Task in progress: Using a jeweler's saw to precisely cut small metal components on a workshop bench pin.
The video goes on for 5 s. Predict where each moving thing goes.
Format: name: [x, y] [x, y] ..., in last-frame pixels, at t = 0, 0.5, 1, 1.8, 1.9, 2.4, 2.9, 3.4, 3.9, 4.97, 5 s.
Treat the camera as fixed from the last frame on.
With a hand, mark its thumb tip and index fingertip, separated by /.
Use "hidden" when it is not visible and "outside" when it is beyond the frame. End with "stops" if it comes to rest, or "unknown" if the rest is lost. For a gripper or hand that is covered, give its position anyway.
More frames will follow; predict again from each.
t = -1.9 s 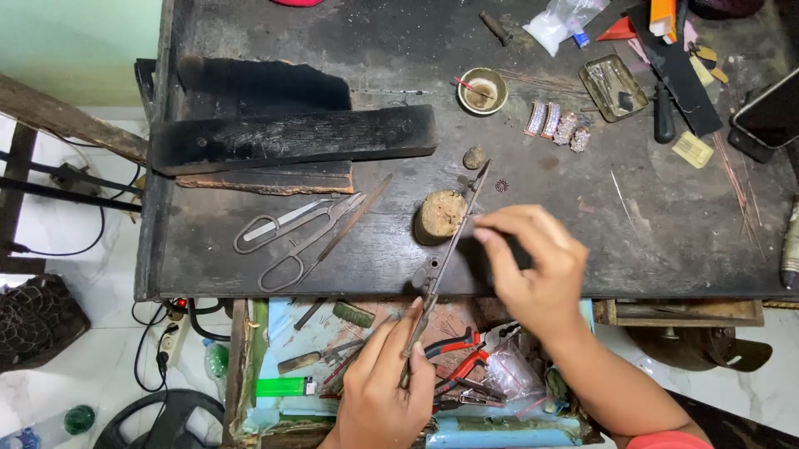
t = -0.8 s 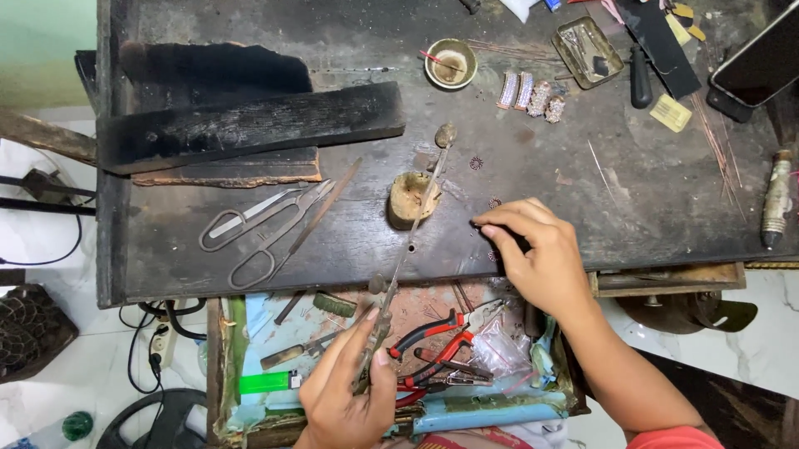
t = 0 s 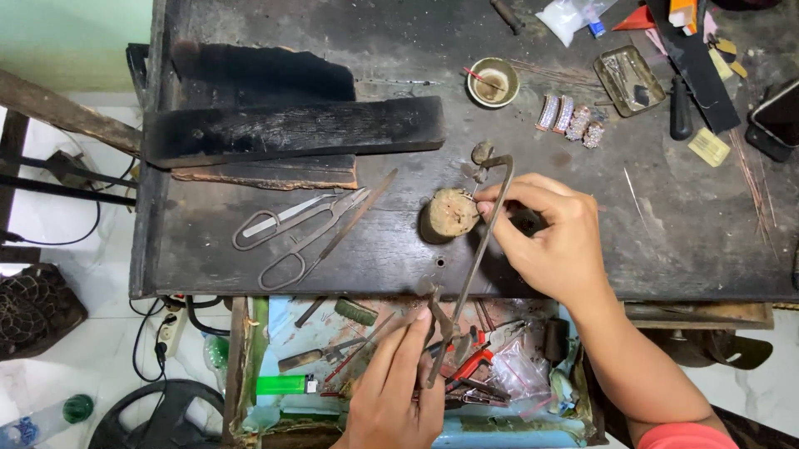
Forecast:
jeweler's saw: [467, 269] [465, 263] [464, 258] [465, 248] [465, 249] [466, 246] [469, 243] [460, 256] [471, 232] stops
small round metal setting: [473, 201] [472, 200] [473, 200] [478, 220] stops
left hand: [420, 359]/[426, 315] [427, 357]/[431, 302] [424, 353]/[432, 297] [425, 331]/[436, 284] [426, 330]/[436, 283] [428, 330]/[435, 281] [431, 328]/[438, 278] [424, 346]/[430, 296] [440, 316]/[443, 271] [434, 322]/[439, 275] [434, 316]/[443, 267]
right hand: [485, 201]/[481, 204] [485, 199]/[481, 202] [490, 203]/[481, 201] [484, 219]/[486, 221] stops

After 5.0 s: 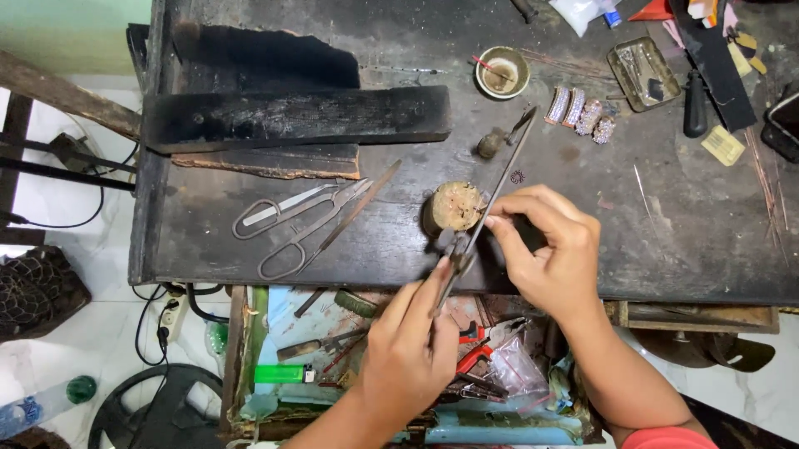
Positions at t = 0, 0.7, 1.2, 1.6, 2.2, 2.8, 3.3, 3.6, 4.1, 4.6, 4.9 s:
jeweler's saw: [477, 227] [475, 231] [470, 243] [471, 241] [465, 251] [464, 241] [464, 243] [456, 251] [448, 264] stops
small round metal setting: [483, 215] [485, 214] [484, 213] [485, 212] [483, 215] [480, 213] [479, 215] [480, 212] [483, 213] [470, 228] [491, 215]
left hand: [434, 311]/[444, 262] [429, 316]/[440, 266] [435, 338]/[435, 279] [431, 333]/[438, 276] [427, 345]/[434, 290] [436, 333]/[435, 279] [435, 320]/[436, 278] [429, 337]/[432, 288] [420, 345]/[424, 296] stops
right hand: [491, 210]/[490, 214] [491, 209]/[493, 212] [490, 211]/[491, 213] [488, 211]/[489, 212] [489, 211]/[491, 214] [486, 211]/[490, 213] [484, 213]/[488, 217] [486, 212]/[489, 214] [493, 213]/[497, 216] [479, 226]/[476, 227] [506, 214]/[496, 218]

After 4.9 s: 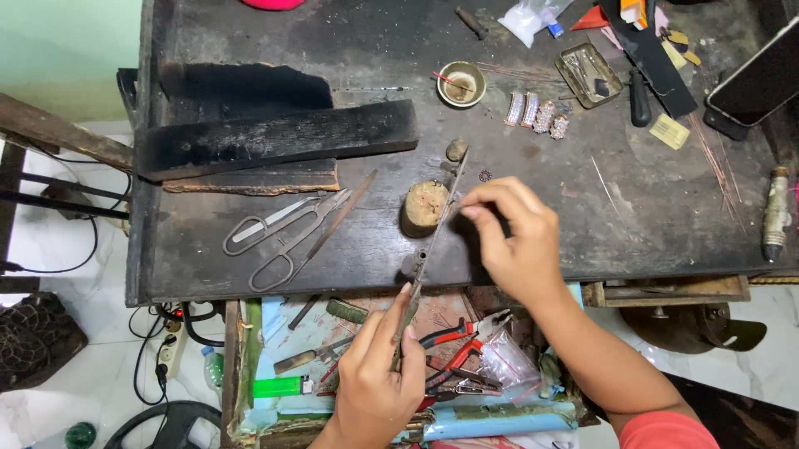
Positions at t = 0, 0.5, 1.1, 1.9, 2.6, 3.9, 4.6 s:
jeweler's saw: [426, 258] [420, 245] [407, 248] [408, 248] [403, 248] [440, 244] [437, 241]
small round metal setting: [459, 206] [511, 254] [507, 257] [505, 248] [498, 236] [444, 187] [444, 186]
left hand: [408, 330]/[405, 287] [402, 327]/[401, 303] [396, 330]/[399, 314] [399, 331]/[402, 317] [398, 329]/[401, 317] [410, 337]/[414, 286] [405, 331]/[414, 281]
right hand: [473, 203]/[465, 207] [522, 254]/[519, 251] [511, 261]/[509, 251] [512, 252]/[509, 248] [506, 237]/[503, 234] [456, 188]/[452, 190] [456, 189]/[451, 188]

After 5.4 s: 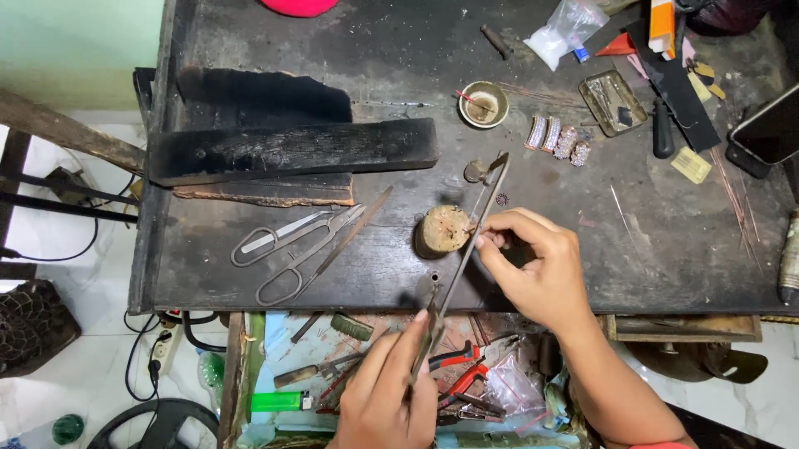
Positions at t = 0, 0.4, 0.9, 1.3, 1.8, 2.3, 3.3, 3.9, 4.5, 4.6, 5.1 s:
jeweler's saw: [457, 271] [457, 260] [459, 254] [459, 259] [452, 278] [452, 287] [455, 274] [447, 263] [458, 255] stops
left hand: [412, 363]/[427, 319] [422, 343]/[428, 299] [428, 333]/[434, 290] [424, 343]/[431, 297] [420, 368]/[423, 318] [410, 388]/[425, 333] [422, 359]/[428, 315] [419, 335]/[423, 301] [431, 334]/[435, 293] stops

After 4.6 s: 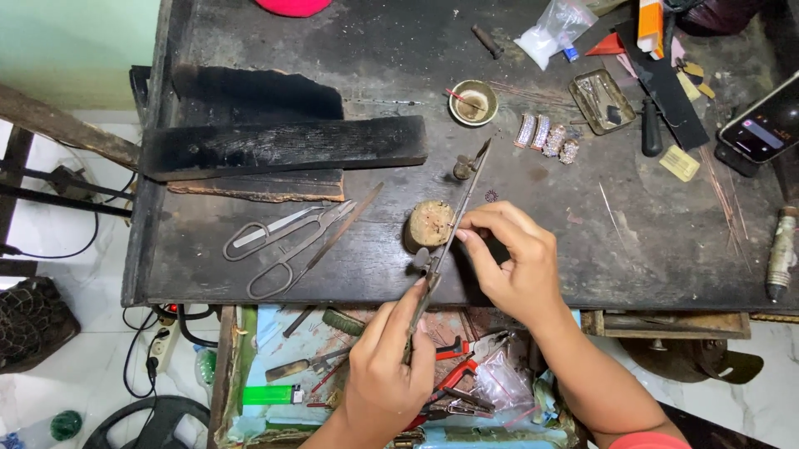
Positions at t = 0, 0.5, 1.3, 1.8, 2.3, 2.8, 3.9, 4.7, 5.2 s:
jeweler's saw: [444, 246] [443, 248] [430, 273] [442, 258] [446, 241] [444, 244] [435, 263] [437, 265] [446, 242]
left hand: [417, 324]/[421, 284] [415, 326]/[420, 284] [405, 358]/[408, 316] [413, 339]/[415, 295] [419, 322]/[420, 281] [421, 324]/[417, 284] [412, 345]/[414, 300] [413, 351]/[417, 301] [422, 321]/[423, 278]

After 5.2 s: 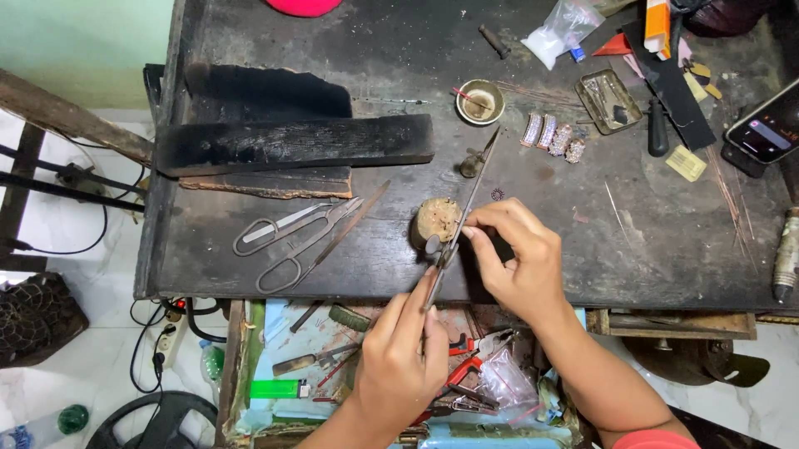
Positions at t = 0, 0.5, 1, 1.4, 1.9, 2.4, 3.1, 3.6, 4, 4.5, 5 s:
jeweler's saw: [454, 237] [440, 264] [443, 266] [443, 258] [433, 276] [299, 276] [306, 268] stops
small round metal setting: hidden hidden hidden hidden hidden [517, 234] [505, 234] [496, 246] [495, 250] [495, 238] [494, 232]
small round metal setting: [462, 227] [459, 228] [461, 227] [461, 226] [463, 223] [450, 259] hidden hidden hidden hidden hidden
left hand: [430, 315]/[431, 272] [417, 346]/[417, 300] [416, 348]/[419, 300] [421, 338]/[422, 291] [408, 350]/[412, 310] [312, 360]/[300, 327] [318, 355]/[303, 324] [319, 354]/[303, 322] [317, 352]/[303, 322] [316, 346]/[305, 314] [316, 343]/[304, 313]
right hand: [469, 226]/[468, 224] [468, 227]/[467, 225] [467, 226]/[468, 225] [468, 225]/[467, 224] [472, 222]/[471, 223] [460, 257]/[454, 257] [513, 231]/[509, 233] [505, 241]/[498, 245] [503, 244]/[496, 249] [506, 240]/[495, 237] [504, 237]/[492, 233]

